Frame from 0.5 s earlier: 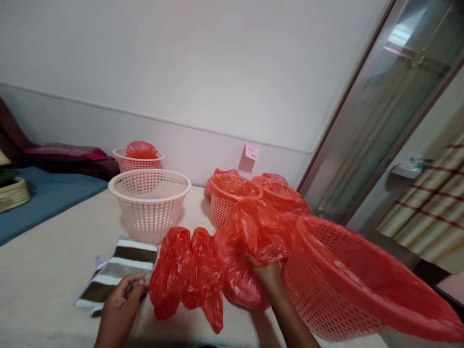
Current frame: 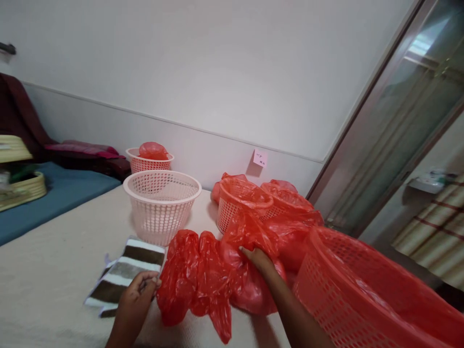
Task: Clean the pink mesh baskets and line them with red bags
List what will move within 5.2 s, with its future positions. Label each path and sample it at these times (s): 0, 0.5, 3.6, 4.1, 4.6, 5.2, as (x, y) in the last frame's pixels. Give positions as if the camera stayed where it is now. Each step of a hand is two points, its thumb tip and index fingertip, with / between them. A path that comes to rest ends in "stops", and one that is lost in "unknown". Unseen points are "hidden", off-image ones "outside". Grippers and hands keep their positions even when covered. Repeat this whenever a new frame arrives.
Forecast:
pale pink mesh basket: (162, 206) (162, 206) (149, 218) (173, 209) (161, 211) (161, 209)
puffy red plastic bag: (250, 259) hidden hidden (167, 203) (161, 200) (153, 197)
left hand: (159, 276)/(156, 273) (161, 276)/(160, 274) (156, 240)/(156, 240) (165, 242)/(164, 242) (152, 233)/(155, 230) (152, 231)/(152, 231)

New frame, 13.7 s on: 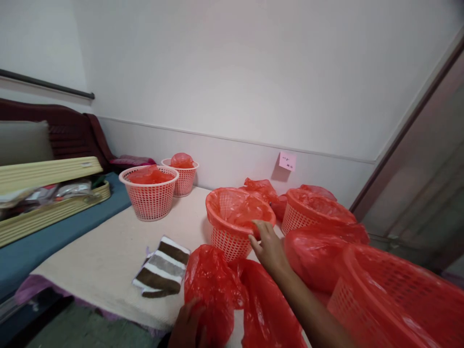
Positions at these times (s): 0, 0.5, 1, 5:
crumpled red plastic bag: (236, 300) (222, 298) (212, 274) (215, 275)
left hand: (198, 323)/(204, 306) (209, 313)/(200, 286) (207, 290)/(205, 273) (191, 282)/(191, 294)
right hand: (255, 235)/(252, 225) (251, 292)/(252, 282) (216, 279)/(214, 275) (219, 269)/(214, 267)

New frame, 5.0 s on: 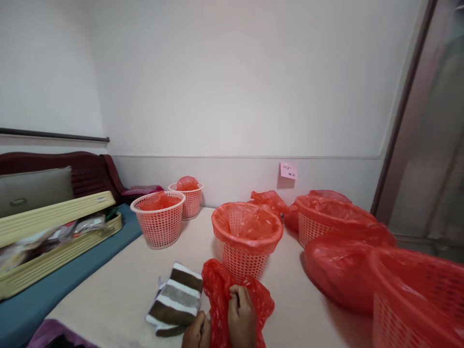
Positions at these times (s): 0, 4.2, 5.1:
crumpled red plastic bag: (231, 302) (228, 307) (233, 314)
right hand: (234, 294)/(228, 292) (256, 292)/(250, 293) (251, 311)/(250, 298)

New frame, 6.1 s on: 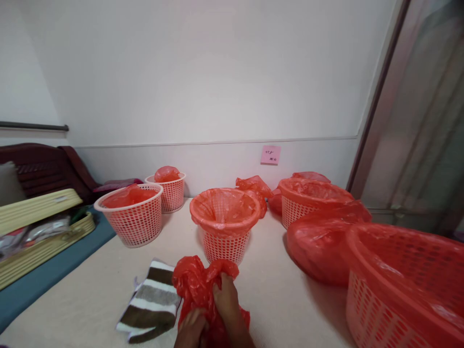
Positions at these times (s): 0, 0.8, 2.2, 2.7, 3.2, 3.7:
pink mesh basket with red liner: (225, 224) (225, 224) (230, 230) (226, 226) (229, 226) (234, 229)
crumpled red plastic bag: (207, 294) (213, 303) (212, 310) (209, 306) (208, 301) (209, 302)
left hand: (198, 334)/(208, 327) (198, 325)/(201, 309) (213, 262)/(216, 248) (214, 239)/(211, 247) (212, 224)/(208, 233) (210, 203)/(209, 211)
right hand: (217, 281)/(215, 275) (239, 277)/(234, 272) (242, 278)/(237, 279) (236, 281)/(230, 275) (238, 278)/(234, 274) (240, 277)/(236, 273)

